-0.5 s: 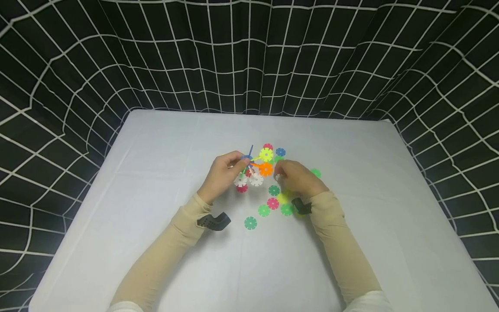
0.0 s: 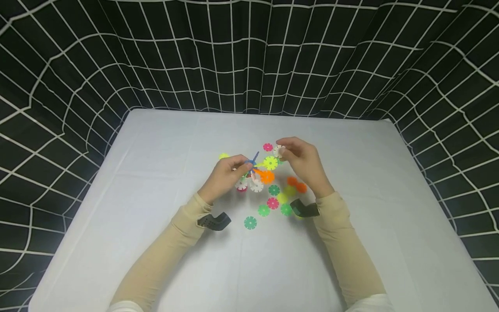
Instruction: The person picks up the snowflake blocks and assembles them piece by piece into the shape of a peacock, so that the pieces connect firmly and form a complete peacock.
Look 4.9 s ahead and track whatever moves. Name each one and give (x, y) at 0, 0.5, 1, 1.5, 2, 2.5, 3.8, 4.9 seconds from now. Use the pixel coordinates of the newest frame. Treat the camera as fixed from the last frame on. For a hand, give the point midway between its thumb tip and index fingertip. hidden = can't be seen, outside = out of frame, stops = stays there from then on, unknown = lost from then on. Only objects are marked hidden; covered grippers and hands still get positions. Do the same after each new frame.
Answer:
multicolored snowflake block peacock assembly: (257, 172) (259, 177) (256, 177) (258, 177) (258, 171) (254, 162) (247, 147) (235, 138)
yellow snowflake block: (271, 163) (274, 173) (272, 175) (272, 176) (272, 162) (266, 149) (256, 134) (228, 121)
white snowflake block: (278, 151) (269, 156) (265, 159) (263, 161) (262, 149) (252, 140) (236, 130) (211, 132)
white snowflake block: hidden hidden hidden hidden hidden hidden (288, 169) (265, 155)
dark blue snowflake block: (257, 157) (262, 164) (260, 166) (261, 167) (258, 157) (250, 149) (238, 139) (219, 137)
left hand: (258, 167) (262, 174) (260, 175) (260, 175) (260, 167) (255, 161) (247, 152) (239, 145)
right hand: (283, 148) (275, 150) (270, 155) (270, 156) (281, 153) (297, 168) (290, 170) (268, 155)

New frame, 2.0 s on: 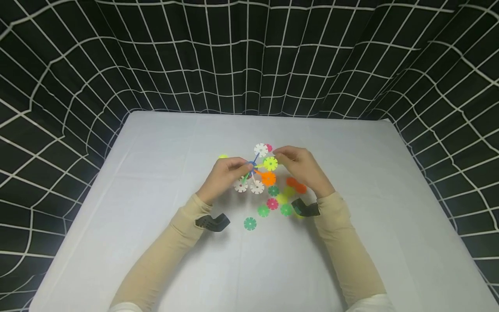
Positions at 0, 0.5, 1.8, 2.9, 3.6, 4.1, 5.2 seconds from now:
multicolored snowflake block peacock assembly: (257, 172) (253, 163) (246, 148) (233, 139) (233, 139) (232, 139) (228, 136)
yellow snowflake block: (271, 163) (264, 150) (254, 135) (226, 122) (225, 123) (225, 125) (218, 121)
white snowflake block: (260, 150) (251, 140) (235, 131) (210, 134) (209, 134) (209, 135) (202, 134)
white snowflake block: hidden hidden (287, 170) (264, 156) (260, 156) (258, 157) (255, 152)
dark blue snowflake block: (257, 158) (249, 150) (237, 140) (218, 138) (217, 138) (217, 139) (211, 138)
left hand: (258, 168) (254, 162) (246, 153) (237, 146) (237, 147) (238, 148) (233, 144)
right hand: (280, 154) (296, 169) (289, 170) (267, 155) (266, 160) (263, 161) (271, 184)

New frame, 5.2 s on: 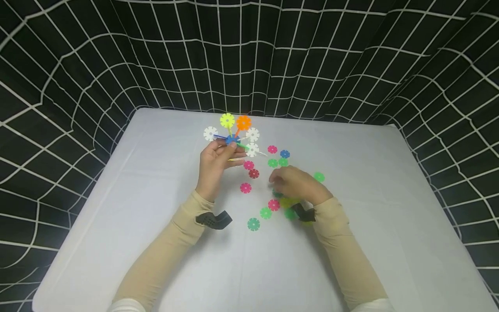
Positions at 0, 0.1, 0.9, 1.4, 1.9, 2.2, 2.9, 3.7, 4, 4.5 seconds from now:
multicolored snowflake block peacock assembly: (236, 136) (237, 136) (239, 137) (243, 140) (248, 144) (250, 145) (248, 145) (236, 135) (216, 146) (213, 176)
yellow snowflake block: (227, 120) (228, 120) (231, 122) (235, 124) (239, 126) (240, 127) (238, 129) (225, 115) (208, 127) (211, 159)
white snowflake block: (263, 153) (263, 153) (265, 157) (267, 160) (270, 165) (270, 166) (268, 167) (251, 160) (226, 170) (214, 204)
dark green snowflake block: (278, 193) (277, 192) (274, 174) (277, 156) (273, 156) (272, 158) (269, 159) (253, 151) (230, 163) (218, 200)
dark blue snowflake block: (219, 137) (220, 137) (222, 137) (226, 140) (229, 139) hidden hidden hidden hidden hidden
left hand: (241, 145) (241, 145) (243, 146) (246, 148) (249, 151) (250, 151) (249, 153) (235, 140) (214, 151) (208, 180)
right hand: (276, 186) (278, 189) (280, 175) (281, 156) (278, 157) (277, 159) (273, 161) (269, 162) (262, 161) (224, 163)

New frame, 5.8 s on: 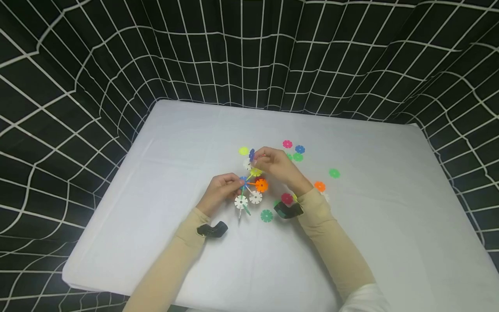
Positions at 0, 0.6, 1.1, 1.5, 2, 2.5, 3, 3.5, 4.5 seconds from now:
multicolored snowflake block peacock assembly: (250, 187) (250, 192) (250, 195) (250, 195) (249, 190) (249, 190) (248, 181) (242, 175) (234, 167)
yellow snowflake block: (256, 172) (258, 179) (261, 183) (262, 184) (260, 182) (261, 183) (256, 167) (248, 159) (233, 151)
white snowflake block: (248, 164) (246, 174) (249, 179) (252, 180) (247, 174) (247, 177) (242, 170) (235, 164) (223, 160)
white snowflake block: (240, 212) (235, 214) (234, 216) (233, 216) (234, 213) (235, 214) (242, 210) (242, 203) (241, 195)
dark green snowflake block: (247, 211) (243, 215) (242, 218) (240, 217) (242, 213) (243, 214) (248, 206) (248, 197) (245, 186)
dark blue snowflake block: (252, 155) (247, 165) (250, 169) (254, 171) (250, 165) (251, 168) (241, 162) (230, 156) (217, 153)
pink snowflake block: hidden hidden hidden hidden hidden hidden hidden (260, 180) (259, 165)
left hand: (248, 185) (250, 189) (251, 191) (251, 190) (250, 187) (250, 188) (247, 181) (241, 176) (233, 171)
right hand: (258, 162) (256, 171) (259, 175) (261, 179) (253, 179) (252, 180) (264, 160) (266, 182) (263, 166)

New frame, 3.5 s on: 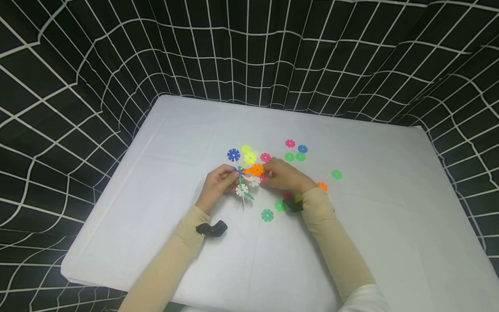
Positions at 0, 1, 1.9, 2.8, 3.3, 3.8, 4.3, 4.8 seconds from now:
multicolored snowflake block peacock assembly: (245, 173) (236, 166) (231, 162) (233, 163) (234, 165) (232, 162) (233, 162) (236, 165)
yellow snowflake block: (250, 158) (236, 149) (228, 146) (229, 149) (229, 150) (225, 148) (226, 148) (231, 149)
white snowflake block: (237, 163) (225, 158) (219, 157) (220, 160) (221, 161) (219, 160) (220, 160) (223, 161)
white snowflake block: (243, 202) (243, 194) (242, 187) (245, 188) (248, 188) stops
dark green snowflake block: (249, 196) (247, 185) (246, 179) (248, 179) (250, 179) (249, 177) (250, 178) (252, 180)
dark blue snowflake block: (233, 154) (220, 151) (213, 152) (214, 155) (214, 156) (212, 156) (212, 156) (216, 156)
pink snowflake block: (262, 179) (262, 164) (255, 162) (254, 164) (254, 165) (252, 164) (252, 164) (256, 168)
dark red snowflake block: (270, 166) (270, 166) (270, 166) (270, 166) (270, 166) (270, 166) (270, 169) (262, 159)
left hand: (243, 174) (236, 169) (231, 167) (232, 170) stops
right hand: (268, 181) (266, 165) (261, 167) (257, 168) (257, 168) (275, 162) (274, 171) (267, 160)

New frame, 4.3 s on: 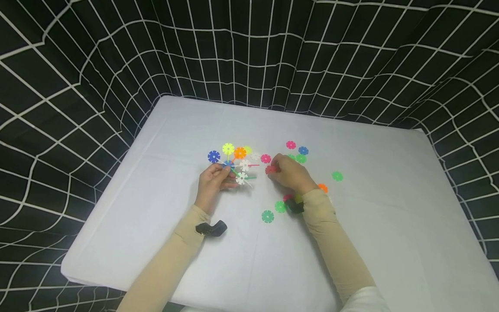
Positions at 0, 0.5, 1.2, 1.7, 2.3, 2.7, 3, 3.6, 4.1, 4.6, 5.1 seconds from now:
dark red snowflake block: (271, 170) (263, 160) (259, 162) (255, 161) stops
right hand: (275, 172) (268, 161) (264, 164) (259, 162) (254, 163) stops

